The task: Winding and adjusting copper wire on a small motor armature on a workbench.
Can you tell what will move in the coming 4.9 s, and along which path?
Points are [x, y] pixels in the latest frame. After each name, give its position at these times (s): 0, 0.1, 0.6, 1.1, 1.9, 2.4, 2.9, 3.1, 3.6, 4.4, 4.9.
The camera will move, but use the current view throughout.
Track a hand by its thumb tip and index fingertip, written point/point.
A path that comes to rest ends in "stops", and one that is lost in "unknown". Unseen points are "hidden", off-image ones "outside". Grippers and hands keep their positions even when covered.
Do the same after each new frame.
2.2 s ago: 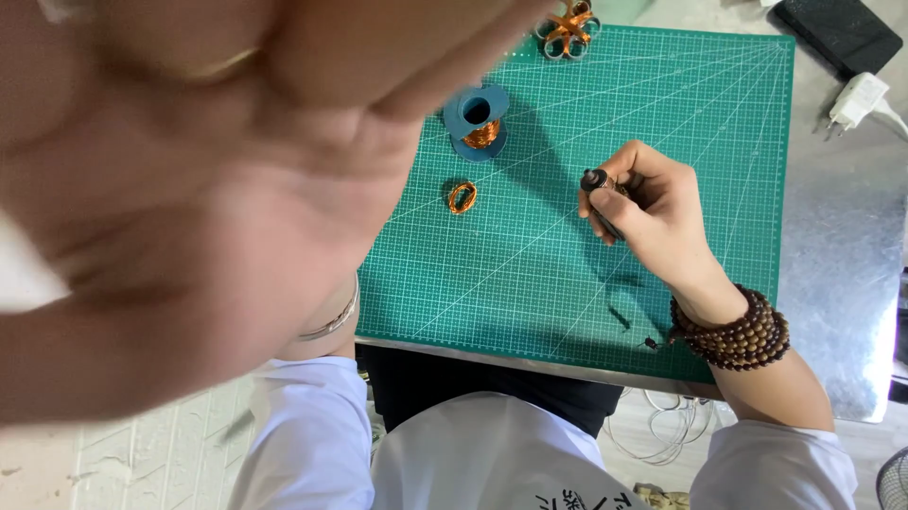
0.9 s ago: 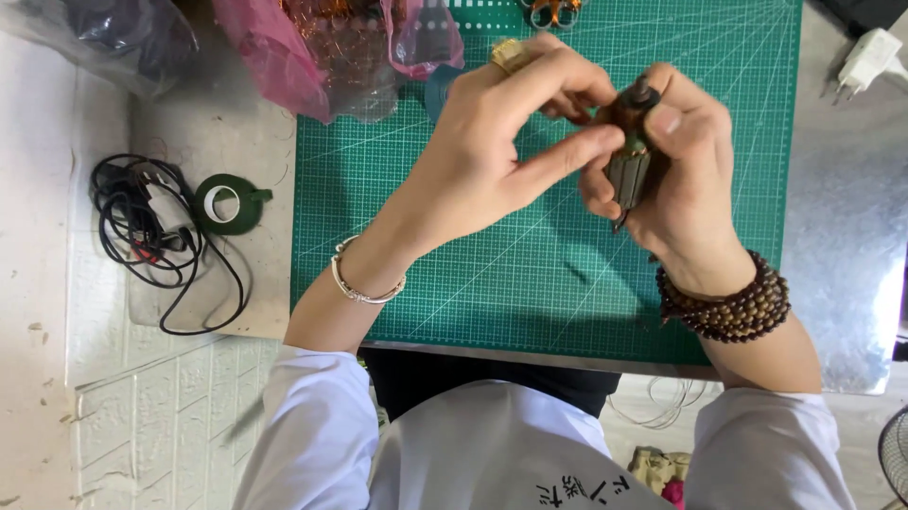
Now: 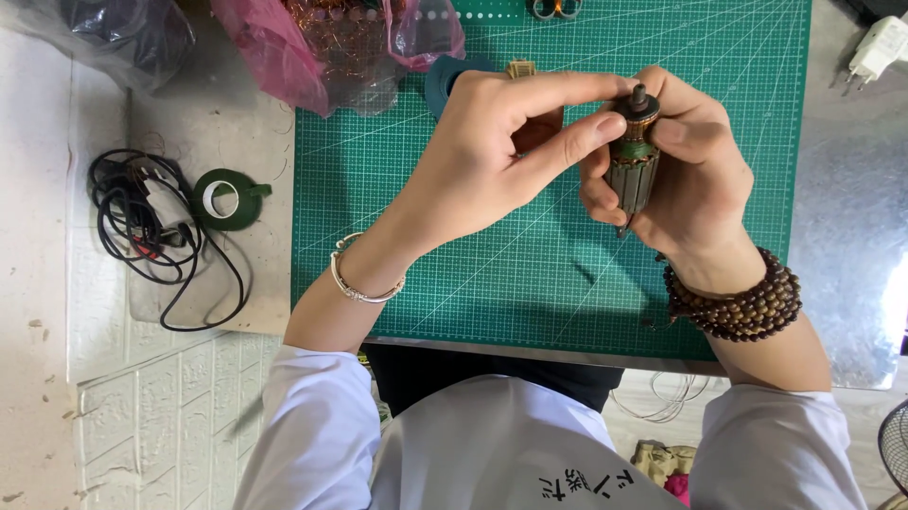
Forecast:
small motor armature: [633, 157] [630, 160] [611, 149] [624, 140] [634, 158] [612, 150] [628, 169] [626, 170] [623, 167] [623, 164] [612, 153]
left hand: [612, 127]/[627, 89] [611, 131]/[627, 92] [616, 128]/[638, 99] [613, 121]/[635, 81] [619, 136]/[636, 97] [617, 141]/[634, 100] [627, 157]/[641, 110] [623, 156]/[639, 108] [622, 157]/[635, 110] [623, 151]/[629, 110] [611, 136]/[616, 97]
right hand: [660, 126]/[638, 132] [651, 133]/[630, 134] [639, 130]/[582, 133] [638, 126]/[622, 133] [656, 132]/[613, 154] [634, 136]/[581, 145] [640, 136]/[596, 169] [657, 130]/[600, 173] [640, 144]/[597, 165] [631, 154]/[608, 162] [585, 171]/[614, 117]

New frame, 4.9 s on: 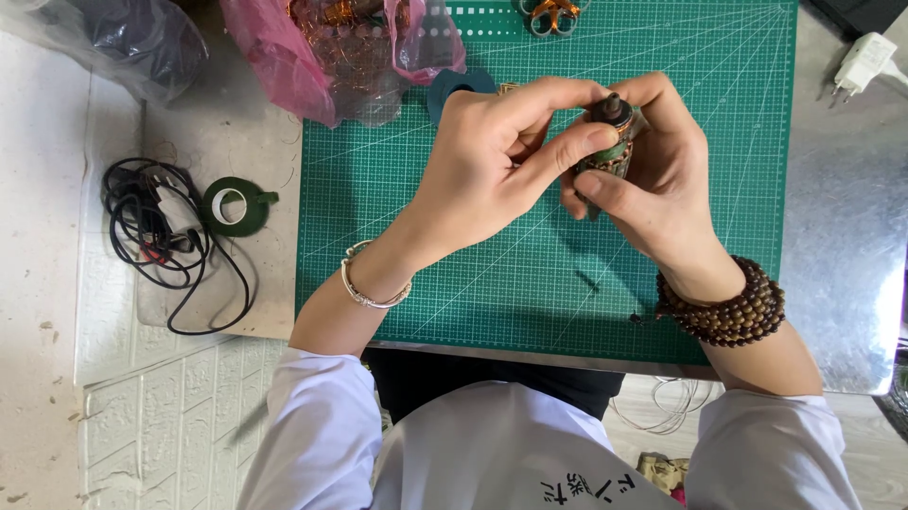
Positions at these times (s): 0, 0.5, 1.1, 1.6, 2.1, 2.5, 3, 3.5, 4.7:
small motor armature: [604, 156] [601, 144] [607, 150] [612, 156] [612, 158] [612, 165] [611, 193] [601, 181] [605, 179]
left hand: [603, 139]/[607, 104] [601, 125]/[603, 91] [600, 126]/[607, 97] [600, 137]/[608, 107] [600, 139]/[604, 109] [599, 144]/[606, 109] [598, 161]/[623, 135] [608, 156]/[623, 134] [609, 166]/[618, 129]
right hand: [579, 173]/[606, 123] [593, 151]/[599, 124] [601, 154]/[602, 137] [612, 153]/[607, 150] [614, 156]/[608, 149] [615, 161]/[605, 157] [626, 177]/[578, 193] [621, 160]/[581, 183] [632, 162]/[591, 161]

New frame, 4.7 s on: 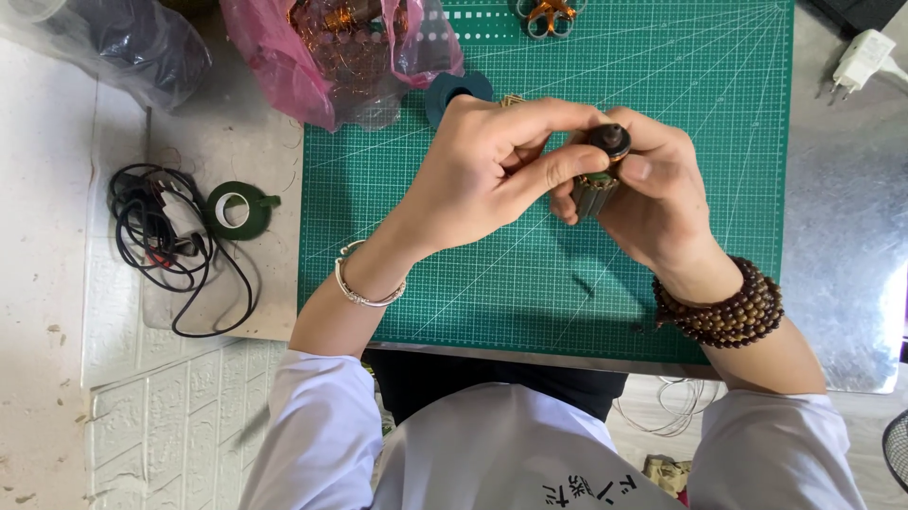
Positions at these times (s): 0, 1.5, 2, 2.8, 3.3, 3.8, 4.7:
small motor armature: [596, 178] [586, 169] [602, 181] [602, 181] [608, 187] [610, 197] [602, 169]
left hand: [599, 165]/[607, 128] [597, 156]/[609, 120] [602, 167]/[613, 124] [595, 165]/[609, 134] [596, 168]/[611, 137] [600, 177]/[628, 141] [595, 151]/[620, 121]
right hand: [622, 162]/[583, 160] [603, 158]/[578, 166] [614, 159]/[582, 184] [615, 154]/[588, 185] [631, 163]/[596, 192] [642, 169]/[575, 204] [621, 143]/[582, 168]

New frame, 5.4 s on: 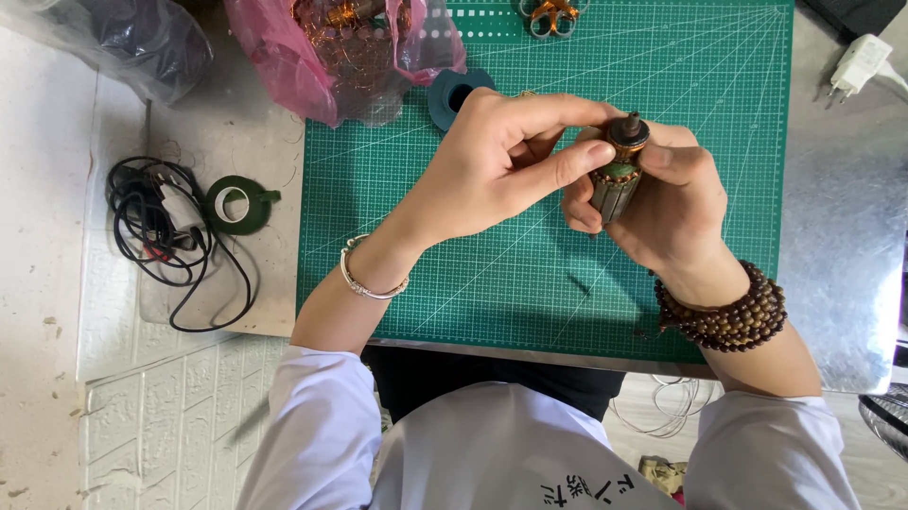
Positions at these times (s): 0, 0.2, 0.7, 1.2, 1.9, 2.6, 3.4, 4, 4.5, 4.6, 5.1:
small motor armature: [617, 173] [616, 175] [619, 192] [592, 165] [602, 160] [603, 158] [609, 162] [607, 158] [603, 162] [604, 164] [611, 184]
left hand: [603, 152]/[625, 120] [606, 153]/[622, 126] [609, 173]/[618, 147] [599, 154]/[616, 126] [601, 146]/[615, 116] [594, 137]/[611, 115] [590, 146]/[616, 121] [593, 150]/[582, 137] [583, 144]/[562, 148] [584, 144]/[562, 148] [593, 165]/[621, 127]
right hand: [641, 152]/[598, 179] [637, 161]/[598, 179] [638, 161]/[601, 208] [617, 141]/[567, 168] [619, 133]/[578, 166] [625, 130]/[576, 152] [627, 133]/[580, 153] [629, 127]/[580, 149] [625, 136]/[578, 155] [623, 142]/[581, 161] [635, 155]/[586, 191]

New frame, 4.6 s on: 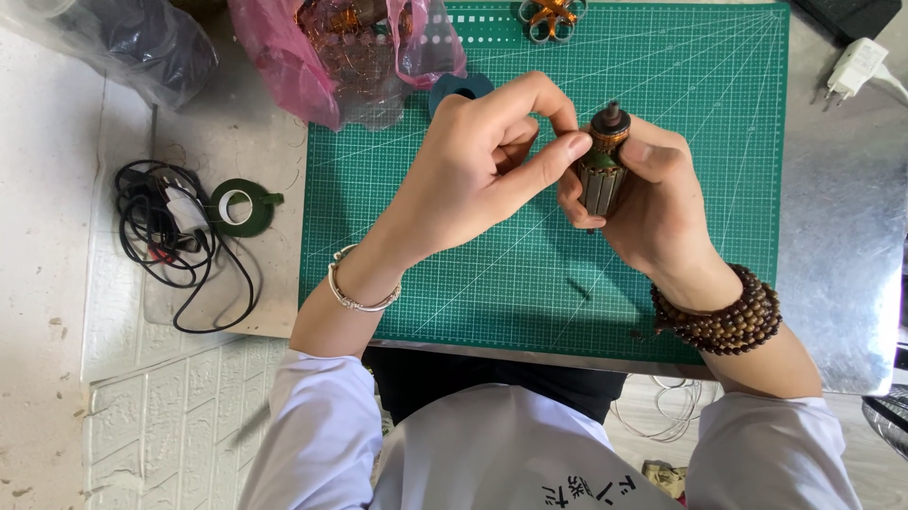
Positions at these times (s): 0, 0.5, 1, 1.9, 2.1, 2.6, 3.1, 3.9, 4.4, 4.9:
small motor armature: [603, 164] [609, 184] [591, 176] [560, 175] [559, 179] [561, 189] stops
left hand: [582, 144]/[561, 149] [592, 165]/[619, 128] [595, 160]/[612, 127] [549, 148]/[563, 130] [545, 153]/[559, 138] [545, 159]/[558, 144] [547, 156]/[557, 147] [551, 162]/[556, 152] stops
right hand: [621, 143]/[580, 162] [633, 155]/[585, 192] [616, 146]/[561, 170] [572, 153]/[533, 147] [570, 157]/[531, 154] [572, 162]/[533, 168] [564, 172]/[532, 171] [567, 169]/[537, 182] stops

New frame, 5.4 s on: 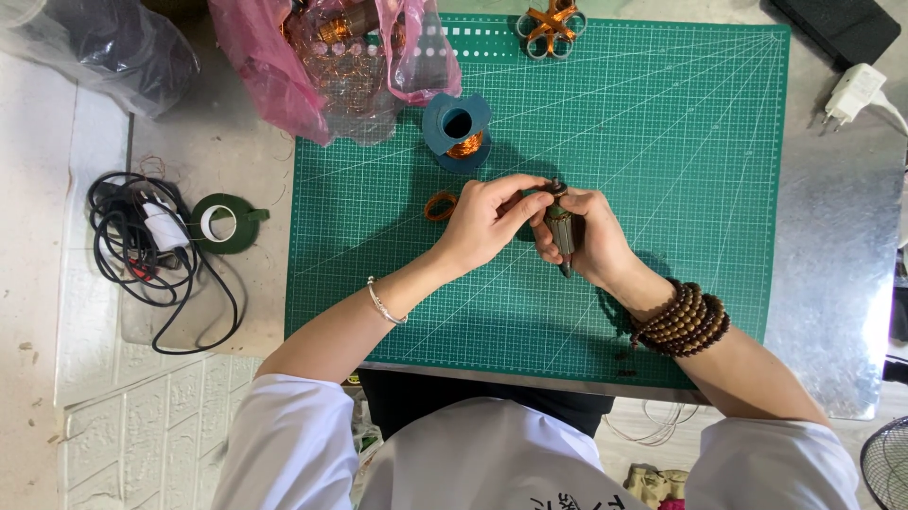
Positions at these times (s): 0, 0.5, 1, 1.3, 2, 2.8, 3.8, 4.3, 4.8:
small motor armature: [560, 222] [562, 222] [560, 223] [559, 223] [561, 225] [538, 192] [543, 203] [552, 209] [554, 211]
left hand: [549, 195]/[554, 184] [549, 195]/[554, 184] [548, 194]/[554, 184] [547, 193]/[554, 183] [551, 195]/[561, 184] [533, 168]/[540, 157] [533, 181]/[547, 161] [534, 194]/[550, 172] [537, 196]/[552, 175]
right hand: [564, 199]/[529, 203] [565, 197]/[531, 209] [562, 195]/[530, 208] [561, 198]/[525, 192] [564, 197]/[527, 220] [538, 200]/[529, 175] [555, 189]/[528, 188] [560, 193]/[527, 190] [566, 197]/[526, 186]

